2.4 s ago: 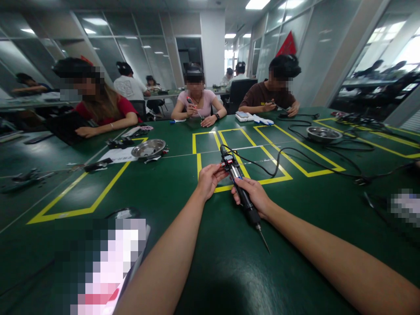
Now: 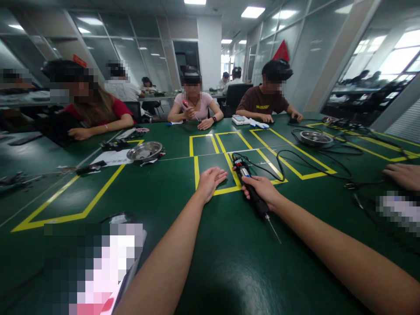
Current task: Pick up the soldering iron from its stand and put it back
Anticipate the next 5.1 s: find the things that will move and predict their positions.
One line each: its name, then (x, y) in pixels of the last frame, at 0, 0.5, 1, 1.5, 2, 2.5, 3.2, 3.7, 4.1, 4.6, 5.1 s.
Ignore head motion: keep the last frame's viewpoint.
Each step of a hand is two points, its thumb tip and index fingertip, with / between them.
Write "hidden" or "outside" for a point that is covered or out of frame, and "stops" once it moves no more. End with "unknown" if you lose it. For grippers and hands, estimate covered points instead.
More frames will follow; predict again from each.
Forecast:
black corded soldering iron (electric screwdriver-like tool): (252, 189) (313, 155) (304, 156) (244, 166) (238, 192) (240, 193) stops
left hand: (221, 169)/(221, 169) (225, 172)/(220, 172) (225, 172)/(221, 172) (216, 166)/(219, 170) (208, 162)/(218, 167) (221, 166)/(219, 170) stops
right hand: (243, 178)/(244, 181) (307, 157)/(311, 161) (303, 158)/(303, 159) (239, 156)/(240, 159) (232, 181)/(231, 187) (234, 181)/(231, 185) (235, 181)/(232, 187) stops

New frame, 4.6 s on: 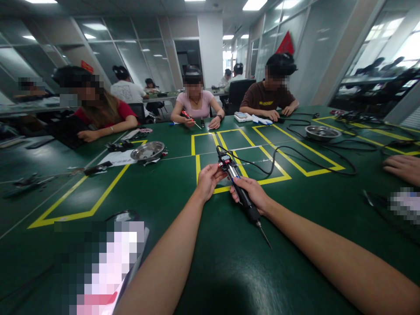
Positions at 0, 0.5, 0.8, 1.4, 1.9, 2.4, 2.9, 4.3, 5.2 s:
right hand: (235, 180)/(233, 187) (235, 180)/(233, 186) (235, 180)/(233, 187) (236, 177)/(230, 186) (234, 179)/(231, 184) (231, 183)/(236, 179) (232, 183)/(240, 179) (234, 184)/(234, 183) (230, 184)/(231, 181)

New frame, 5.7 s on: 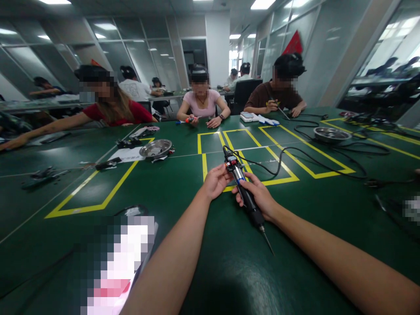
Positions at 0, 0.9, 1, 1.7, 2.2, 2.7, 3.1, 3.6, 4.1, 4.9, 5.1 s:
black corded soldering iron (electric screwdriver-like tool): (245, 191) (251, 192) (255, 192) (264, 197) (311, 158) (318, 154) (307, 155) (284, 158) (241, 187) (245, 189) (245, 189)
left hand: (227, 167)/(231, 165) (233, 167)/(233, 168) (235, 168)/(234, 169) (242, 173)/(241, 177) (238, 171)/(238, 173) (238, 171)/(237, 173) (237, 171)/(238, 174) (236, 171)/(236, 173) (216, 159)/(222, 166) (224, 165)/(223, 167) (224, 165)/(224, 166)
right hand: (242, 182)/(242, 175) (246, 181)/(244, 170) (249, 181)/(246, 170) (260, 188)/(255, 174) (303, 158)/(306, 151) (317, 156)/(313, 153) (304, 156)/(300, 151) (275, 156)/(275, 148) (237, 178)/(235, 167) (241, 179)/(237, 176) (241, 179)/(238, 176)

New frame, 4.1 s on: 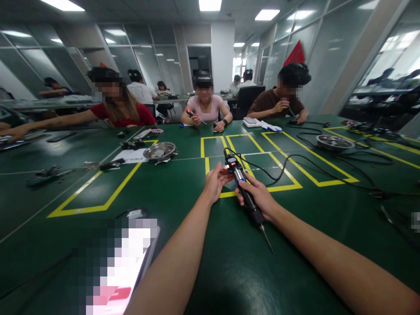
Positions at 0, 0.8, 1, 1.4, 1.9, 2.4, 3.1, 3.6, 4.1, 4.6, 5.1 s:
black corded soldering iron (electric screwdriver-like tool): (246, 192) (250, 194) (250, 195) (251, 194) (251, 196) (251, 196) (249, 196) (273, 187) (340, 158) (326, 161) (291, 171)
left hand: (221, 163)/(226, 170) (229, 170)/(228, 172) (229, 169)/(228, 170) (230, 170)/(229, 171) (230, 169)/(231, 170) (230, 169)/(230, 170) (232, 170)/(229, 172) (238, 174)/(236, 173) stops
right hand: (242, 183)/(239, 172) (246, 184)/(242, 181) (246, 184)/(242, 181) (247, 185)/(243, 181) (247, 185)/(243, 181) (247, 185)/(242, 182) (243, 187)/(241, 189) (263, 176)/(263, 176) (330, 164)/(334, 162) (327, 165)/(326, 166) (281, 161)/(282, 163)

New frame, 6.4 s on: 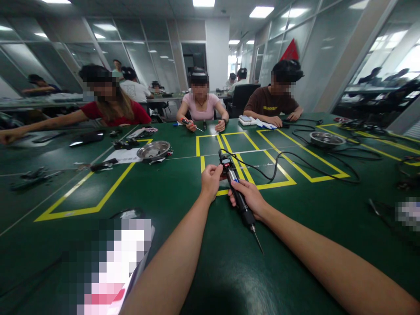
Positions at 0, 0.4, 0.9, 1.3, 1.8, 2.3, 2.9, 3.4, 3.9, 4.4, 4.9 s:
black corded soldering iron (electric screwdriver-like tool): (239, 194) (239, 193) (240, 194) (241, 193) (240, 193) (240, 193) (241, 193) (242, 194) (262, 183) (334, 162) (319, 157)
left hand: (223, 166)/(219, 171) (220, 165)/(218, 170) (220, 166)/(219, 168) (220, 166)/(220, 168) (222, 167)/(219, 171) (221, 166)/(220, 168) (221, 166)/(221, 169) (222, 166)/(219, 171) (229, 171)/(226, 169) stops
right hand: (233, 182)/(233, 187) (233, 181)/(232, 185) (235, 181)/(232, 184) (235, 180)/(233, 184) (236, 180)/(234, 185) (236, 181)/(233, 184) (236, 181)/(234, 186) (237, 181)/(234, 185) (256, 172)/(256, 175) (322, 159)/(329, 161) (317, 164)/(319, 160)

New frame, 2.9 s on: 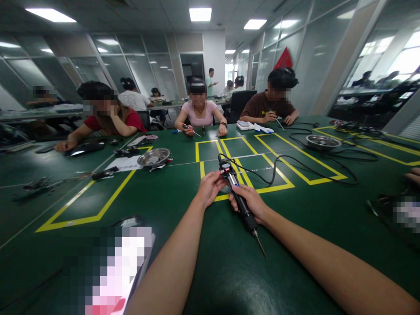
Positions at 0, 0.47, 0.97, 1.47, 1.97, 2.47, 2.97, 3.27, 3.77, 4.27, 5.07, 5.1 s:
black corded soldering iron (electric screwdriver-like tool): (240, 199) (240, 199) (260, 188) (330, 165) (316, 161) (312, 164) (246, 176) (236, 195) (241, 198) stops
left hand: (220, 172)/(219, 174) (221, 172)/(218, 176) (227, 177)/(224, 175) (226, 178)/(225, 176) (225, 176)/(225, 175) (226, 177)/(225, 175) (219, 171)/(221, 174) (212, 168)/(220, 174) (219, 170)/(220, 174) (221, 172)/(222, 174) stops
right hand: (234, 186)/(233, 192) (235, 186)/(233, 191) (254, 177)/(254, 180) (318, 163)/(325, 164) (314, 167)/(315, 164) (300, 165)/(306, 167) (238, 169)/(240, 170) (231, 185)/(229, 187) (235, 186)/(233, 190) (237, 185)/(235, 189) (236, 187)/(235, 193) (236, 187)/(235, 194)

